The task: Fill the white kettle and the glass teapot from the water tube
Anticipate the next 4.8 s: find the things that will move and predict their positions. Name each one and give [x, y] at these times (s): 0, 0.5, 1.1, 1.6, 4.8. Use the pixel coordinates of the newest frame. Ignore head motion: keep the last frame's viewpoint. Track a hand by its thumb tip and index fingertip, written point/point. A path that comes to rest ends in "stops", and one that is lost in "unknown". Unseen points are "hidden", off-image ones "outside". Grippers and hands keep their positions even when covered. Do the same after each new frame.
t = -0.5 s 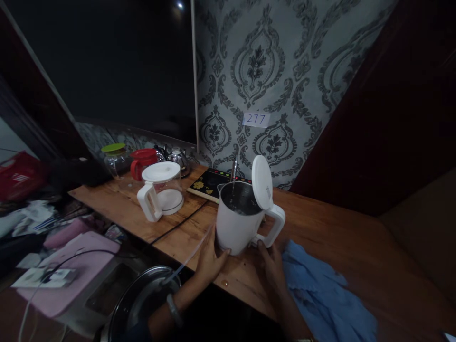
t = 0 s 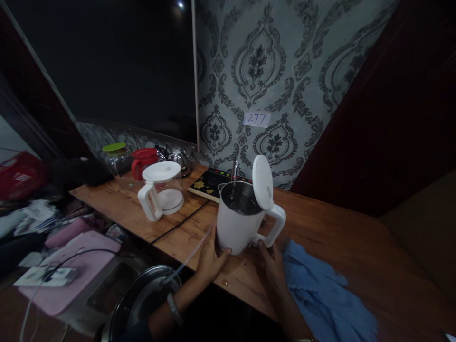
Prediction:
left hand: [227, 249]/[216, 223] [227, 248]/[216, 223] [227, 249]/[215, 223] [227, 248]/[215, 223] [224, 176]/[221, 173]

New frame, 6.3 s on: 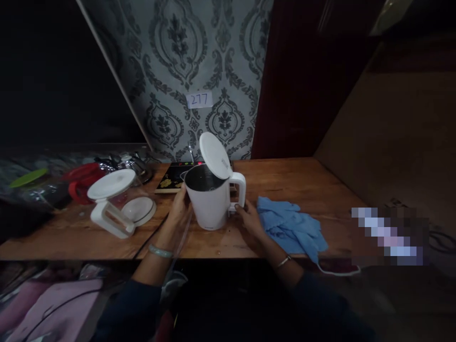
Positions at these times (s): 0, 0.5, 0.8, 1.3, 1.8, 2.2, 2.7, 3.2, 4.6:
white electric kettle: [210, 199] [217, 205] [221, 209] [226, 210] [226, 206] [225, 207] [224, 208] [224, 208] [225, 203]
blue cloth: [291, 227] [291, 227] [291, 227] [291, 227] [291, 227] [291, 227] [291, 227] [291, 227] [252, 238]
left hand: [186, 179]/[195, 178] [192, 196]/[200, 190] [192, 197]/[191, 185] [236, 182]/[245, 162] [213, 191]/[219, 182] [209, 201]/[216, 188] [208, 208]/[214, 194] [209, 211]/[214, 195] [220, 207]/[222, 190]
right hand: [234, 204]/[235, 203] [241, 204]/[241, 200] [251, 206]/[251, 200] [262, 210]/[258, 208] [261, 212]/[256, 210] [261, 212]/[256, 211] [261, 213]/[256, 213] [264, 211]/[258, 210] [253, 222]/[248, 208]

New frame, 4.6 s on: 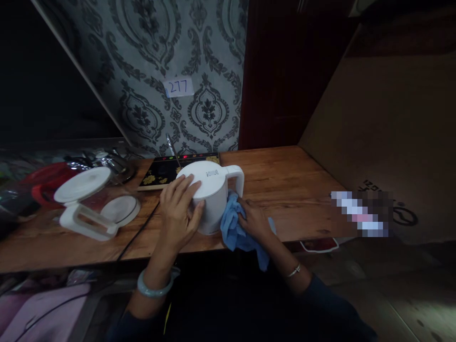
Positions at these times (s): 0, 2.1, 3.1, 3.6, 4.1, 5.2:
white electric kettle: [207, 198] [203, 193] [213, 200] [215, 199] [216, 199] [218, 196]
blue cloth: [241, 229] [213, 216] [172, 193] [188, 204] [190, 232] [198, 232]
left hand: [201, 202]/[202, 185] [213, 234]/[229, 235] [163, 195]/[173, 191] [195, 185]/[194, 182] [196, 225]/[187, 217] [199, 248]/[197, 234]
right hand: [240, 214]/[234, 200] [235, 164]/[236, 179] [244, 166]/[247, 182] [247, 166]/[249, 183] [249, 165]/[250, 182] [251, 165]/[249, 180]

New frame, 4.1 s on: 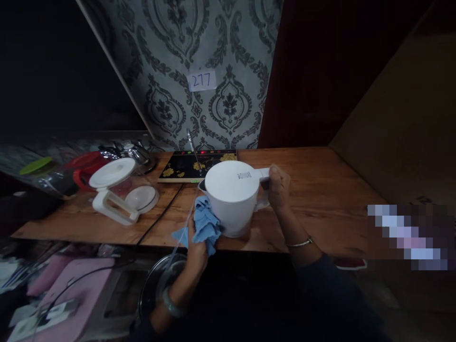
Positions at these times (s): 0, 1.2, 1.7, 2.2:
blue cloth: [203, 226] [211, 227] [241, 257] [287, 234]
left hand: [209, 221]/[202, 212] [211, 244]/[210, 230] [236, 265]/[235, 237] [245, 229]/[261, 212]
right hand: [273, 166]/[272, 183] [275, 166]/[270, 182] [283, 246]/[272, 205] [291, 235]/[293, 218]

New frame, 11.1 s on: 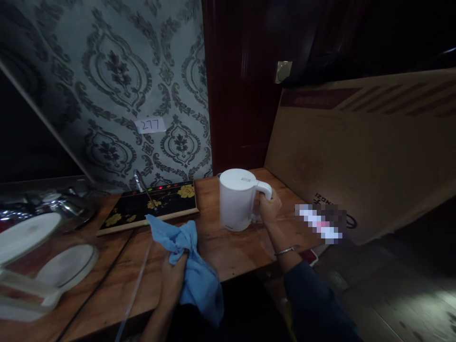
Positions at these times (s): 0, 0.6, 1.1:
white electric kettle: [237, 199] [251, 184] [251, 184]
left hand: [188, 249]/[186, 248] [190, 256]/[188, 256] [190, 255]/[188, 260]
right hand: [262, 192]/[260, 191] [273, 178]/[273, 180] [246, 218]/[244, 206]

